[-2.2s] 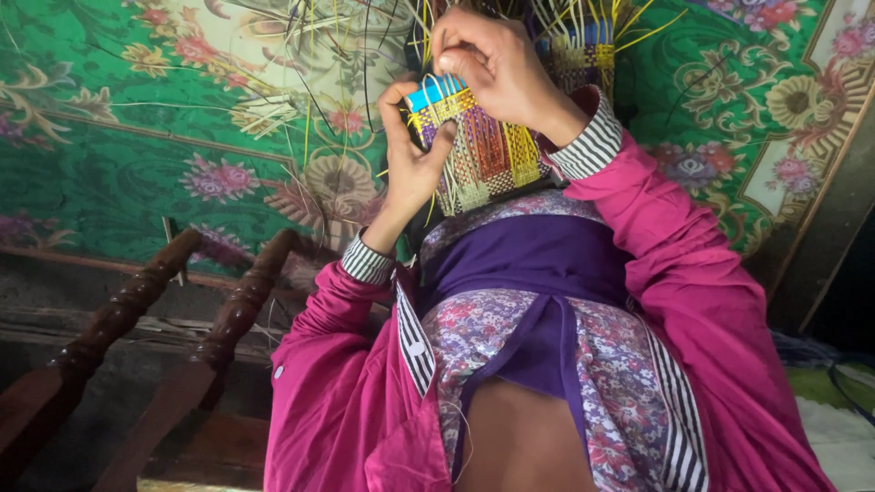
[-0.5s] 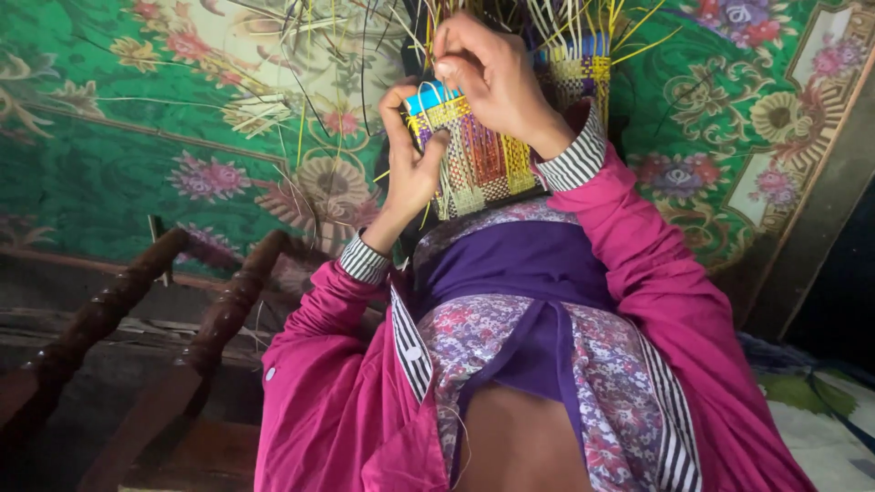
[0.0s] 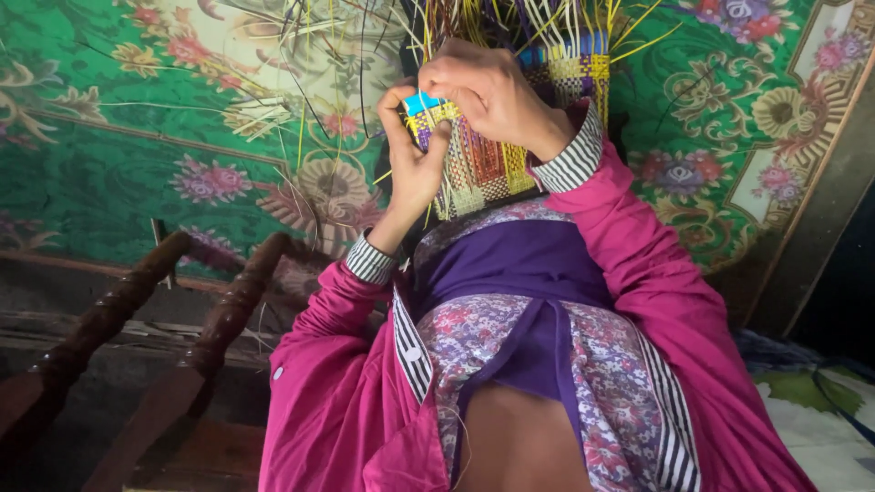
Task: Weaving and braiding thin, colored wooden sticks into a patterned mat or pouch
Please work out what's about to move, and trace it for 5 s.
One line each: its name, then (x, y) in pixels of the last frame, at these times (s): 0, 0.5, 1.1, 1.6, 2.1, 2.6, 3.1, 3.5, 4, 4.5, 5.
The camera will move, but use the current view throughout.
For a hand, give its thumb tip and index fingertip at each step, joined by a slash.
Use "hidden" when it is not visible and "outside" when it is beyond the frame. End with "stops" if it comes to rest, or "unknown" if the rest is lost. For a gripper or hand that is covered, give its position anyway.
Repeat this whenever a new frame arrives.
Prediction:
left hand: (441, 125)/(412, 94) (441, 126)/(412, 94) (441, 126)/(415, 94) (439, 124)/(415, 95) (445, 124)/(419, 96) (444, 124)/(418, 96) (442, 122)/(417, 93) (445, 126)/(409, 90) (444, 118)/(394, 78) (431, 126)/(402, 81) (432, 126)/(404, 83)
right hand: (434, 76)/(428, 89) (426, 68)/(434, 80) (440, 67)/(441, 82) (427, 75)/(429, 91) (441, 65)/(437, 65) (436, 65)/(435, 56) (435, 59)/(425, 57) (429, 76)/(427, 66) (436, 47)/(428, 31) (445, 39)/(435, 47) (451, 35)/(445, 43)

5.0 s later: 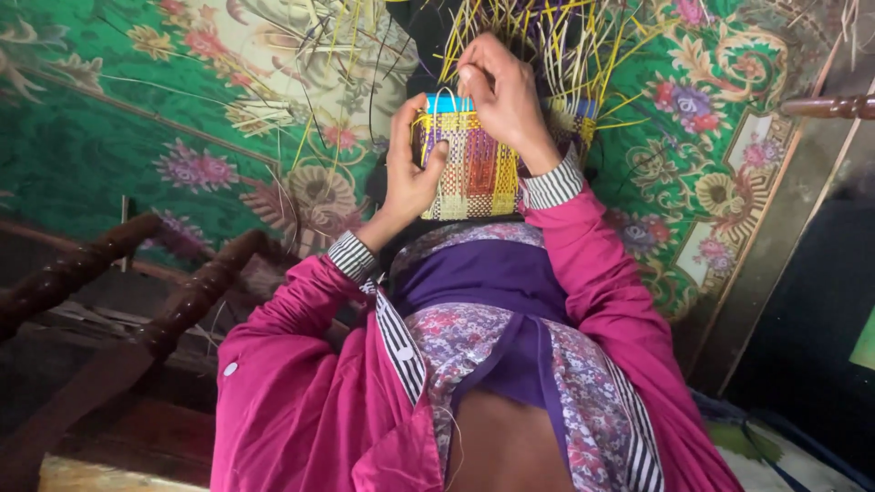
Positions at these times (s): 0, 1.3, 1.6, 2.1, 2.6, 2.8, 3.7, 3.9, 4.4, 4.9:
right hand: (470, 67)/(464, 72) (471, 83)/(468, 96) (467, 83)/(462, 91) (463, 98)/(459, 105) (464, 77)/(464, 88) (478, 88)/(471, 97) (461, 77)/(459, 81) (455, 79)/(454, 70) (459, 76)/(459, 71) (462, 81)/(459, 80)

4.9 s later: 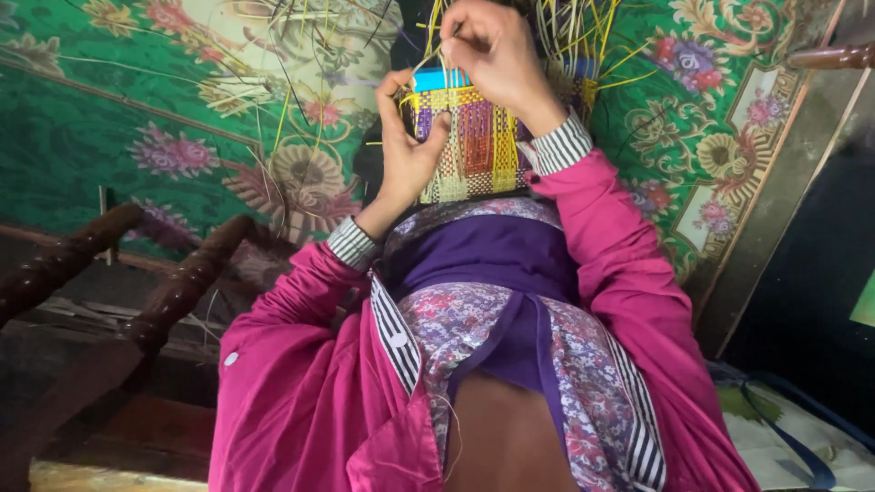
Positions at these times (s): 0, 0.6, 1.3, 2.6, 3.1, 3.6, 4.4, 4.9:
left hand: (441, 116)/(409, 75) (437, 114)/(407, 76) (451, 124)/(411, 80) (424, 20)/(426, 26) (419, 23)/(424, 34) (440, 68)/(440, 66) (441, 62)/(447, 69) (441, 65)/(448, 65)
right hand: (447, 45)/(444, 44) (448, 55)/(443, 51) (417, 55)/(414, 57) (451, 22)/outside (434, 24)/(432, 13) (438, 47)/(437, 42) stops

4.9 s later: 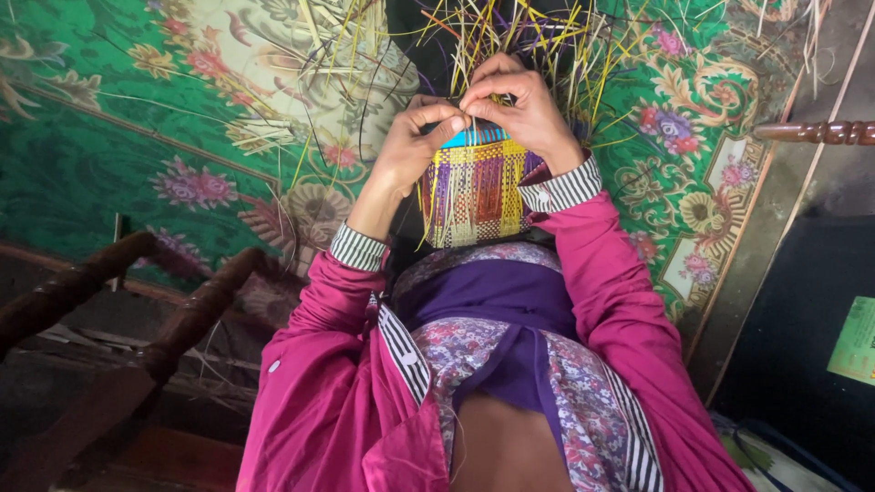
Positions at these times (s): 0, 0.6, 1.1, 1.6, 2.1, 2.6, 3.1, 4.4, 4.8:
colorful woven pouch on a blue form: (496, 180) (497, 180) (500, 180) (509, 175) (513, 175) (512, 174) (510, 175) (520, 173) (521, 171)
left hand: (466, 120)/(471, 121) (468, 123)/(469, 123) (468, 119)/(467, 121) (467, 122)/(466, 111) (476, 117)/(461, 121) (458, 151)/(466, 122) (452, 150)/(462, 130) (454, 148)/(468, 138) (454, 148)/(464, 142)
right hand: (463, 109)/(461, 103) (463, 116)/(459, 110) (462, 120)/(455, 105) (462, 202)/(480, 203) (463, 191)/(480, 193) (467, 222)/(478, 228) (461, 246)/(473, 247) (512, 183)/(495, 201) (495, 196)/(488, 221)

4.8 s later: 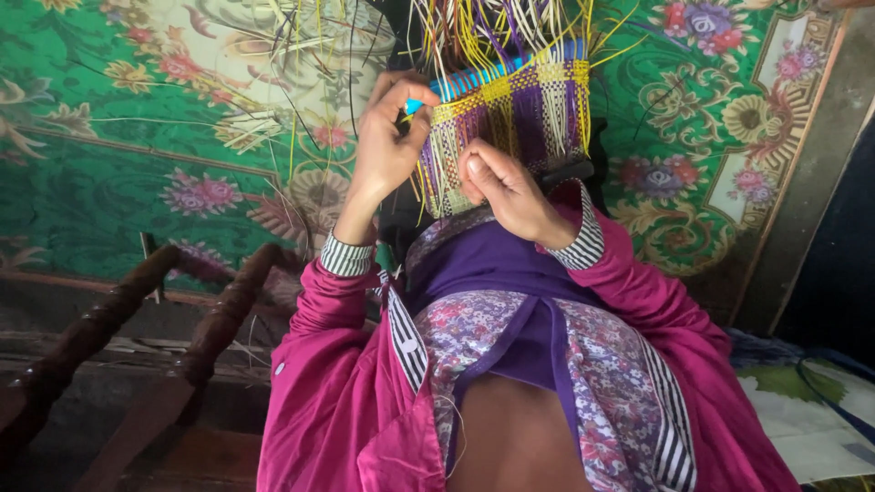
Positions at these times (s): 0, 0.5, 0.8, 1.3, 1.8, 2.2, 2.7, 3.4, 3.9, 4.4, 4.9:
colorful woven pouch on a blue form: (500, 124) (504, 124) (498, 129) (483, 112) (440, 98) (431, 96) (431, 132) (417, 133) (413, 130) (419, 129) (424, 127)
left hand: (425, 112)/(434, 103) (430, 99)/(427, 103) (433, 106)/(416, 86) (409, 99)/(389, 85) (376, 114)/(356, 108) (367, 105)/(365, 89) (367, 116)/(364, 94) (388, 138)/(357, 99) (383, 132)/(354, 93) (383, 128)/(356, 99) (378, 114)/(357, 97)
right hand: (470, 162)/(472, 189) (475, 174)/(464, 195) (527, 181)/(498, 186) (463, 198)/(452, 167) (447, 174)/(428, 171) (443, 161)/(438, 152) (410, 248)/(400, 252) (371, 62)/(361, 58) (360, 80)/(354, 87) (354, 68)/(350, 85) (354, 73)/(349, 88)

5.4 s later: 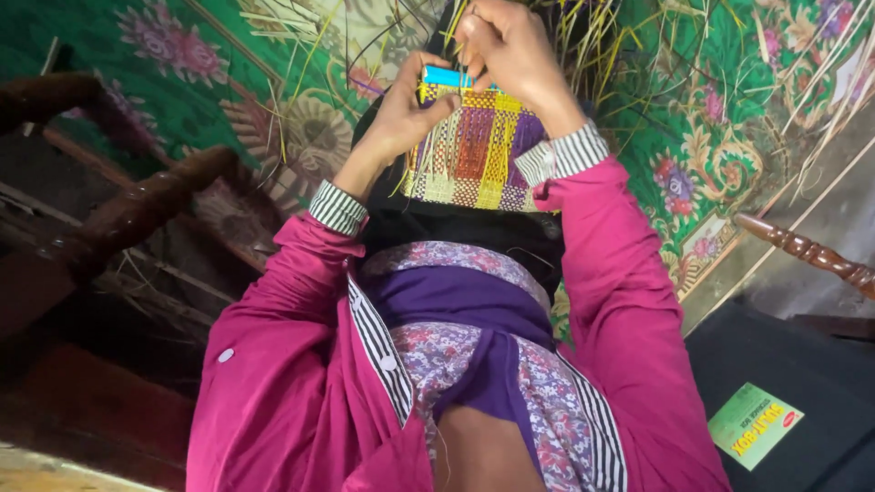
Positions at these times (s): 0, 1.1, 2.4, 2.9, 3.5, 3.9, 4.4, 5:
left hand: (456, 98)/(444, 75) (463, 108)/(452, 75) (451, 122)/(446, 75) (452, 119)/(445, 78) (457, 111)/(448, 77) (459, 109)/(450, 77) (458, 117)/(447, 77) (452, 117)/(446, 78)
right hand: (470, 22)/(462, 45) (477, 31)/(464, 47) (493, 48)/(477, 56) (499, 86)/(483, 87) (471, 37)/(465, 57) (468, 37)/(463, 53) (483, 64)/(468, 70) (479, 71)/(461, 78)

